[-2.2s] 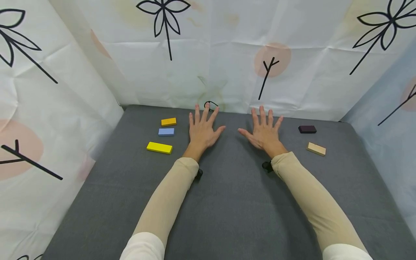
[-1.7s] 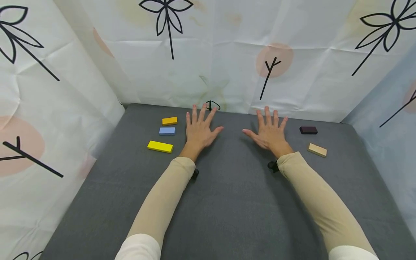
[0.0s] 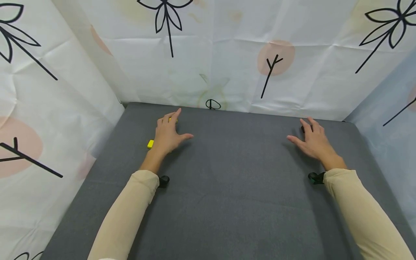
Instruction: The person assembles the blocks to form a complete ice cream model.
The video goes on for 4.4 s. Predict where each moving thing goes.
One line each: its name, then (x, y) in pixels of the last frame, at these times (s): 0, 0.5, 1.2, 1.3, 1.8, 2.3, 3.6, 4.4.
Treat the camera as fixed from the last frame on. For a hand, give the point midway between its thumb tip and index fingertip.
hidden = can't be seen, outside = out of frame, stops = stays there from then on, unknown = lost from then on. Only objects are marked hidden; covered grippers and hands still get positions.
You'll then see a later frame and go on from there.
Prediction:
long yellow block: (151, 144) (151, 144) (151, 144) (151, 144) (162, 145) (164, 144) (178, 144) (190, 145)
natural wood block: (319, 149) (319, 149) (319, 149) (319, 149) (318, 149) (318, 148) (302, 144) (290, 141)
left hand: (185, 122) (170, 127) (155, 139) (155, 141) (155, 143) (156, 144) (170, 146) (183, 146)
right hand: (295, 127) (314, 132) (326, 138) (327, 139) (325, 143) (322, 145) (304, 141) (291, 139)

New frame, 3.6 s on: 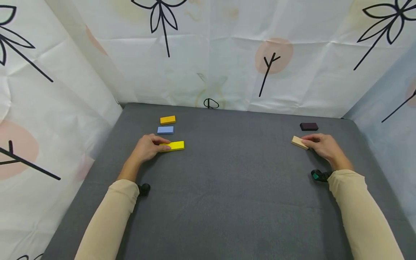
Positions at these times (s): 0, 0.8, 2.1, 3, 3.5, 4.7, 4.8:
long yellow block: (173, 146) (185, 146) (205, 144) (210, 145) (212, 147) (226, 151) (227, 151)
natural wood block: (300, 143) (288, 140) (269, 134) (255, 131) (247, 132) (233, 131) (232, 131)
left hand: (168, 146) (182, 146) (202, 144) (207, 146) (211, 148) (224, 153) (226, 153)
right hand: (303, 139) (289, 137) (270, 132) (256, 129) (248, 130) (234, 129) (234, 129)

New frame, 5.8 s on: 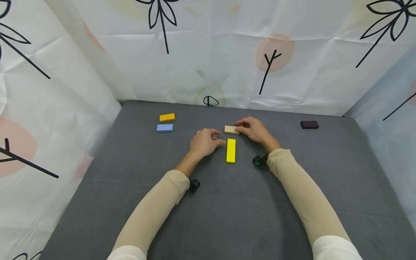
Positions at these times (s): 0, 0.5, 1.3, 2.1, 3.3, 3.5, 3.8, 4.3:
left hand: (223, 138) (225, 128) (225, 128) (225, 132) (224, 131) (220, 129) (211, 124) (190, 120)
right hand: (236, 126) (239, 129) (238, 131) (237, 135) (237, 136) (232, 140) (229, 146) (229, 147)

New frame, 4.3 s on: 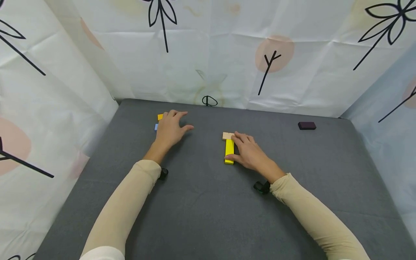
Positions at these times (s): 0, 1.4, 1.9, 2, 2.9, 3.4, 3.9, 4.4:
light blue block: (157, 127) (164, 128) (168, 127) (170, 127) (184, 126) (193, 125) (201, 126) (210, 125)
left hand: (189, 120) (158, 126) (162, 126) (164, 126) (179, 125) (188, 124) (196, 123) (205, 123)

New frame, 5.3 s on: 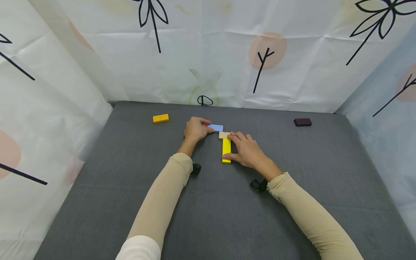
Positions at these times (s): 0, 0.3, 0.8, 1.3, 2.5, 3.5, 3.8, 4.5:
light blue block: (216, 128) (219, 129) (223, 128) (226, 129) stops
left hand: (211, 126) (214, 126) (218, 126) (220, 127) (221, 127) (206, 118) (201, 117) (186, 114)

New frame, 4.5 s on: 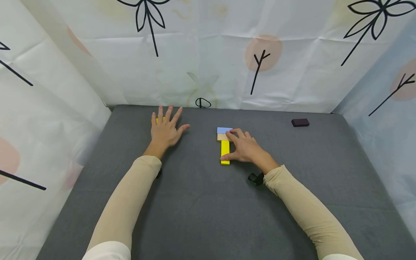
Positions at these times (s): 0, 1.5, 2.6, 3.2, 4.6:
short orange-yellow block: (160, 120) (160, 120) (160, 121) (160, 121) (176, 120)
left hand: (184, 116) (158, 113) (153, 119) (154, 119) (170, 118)

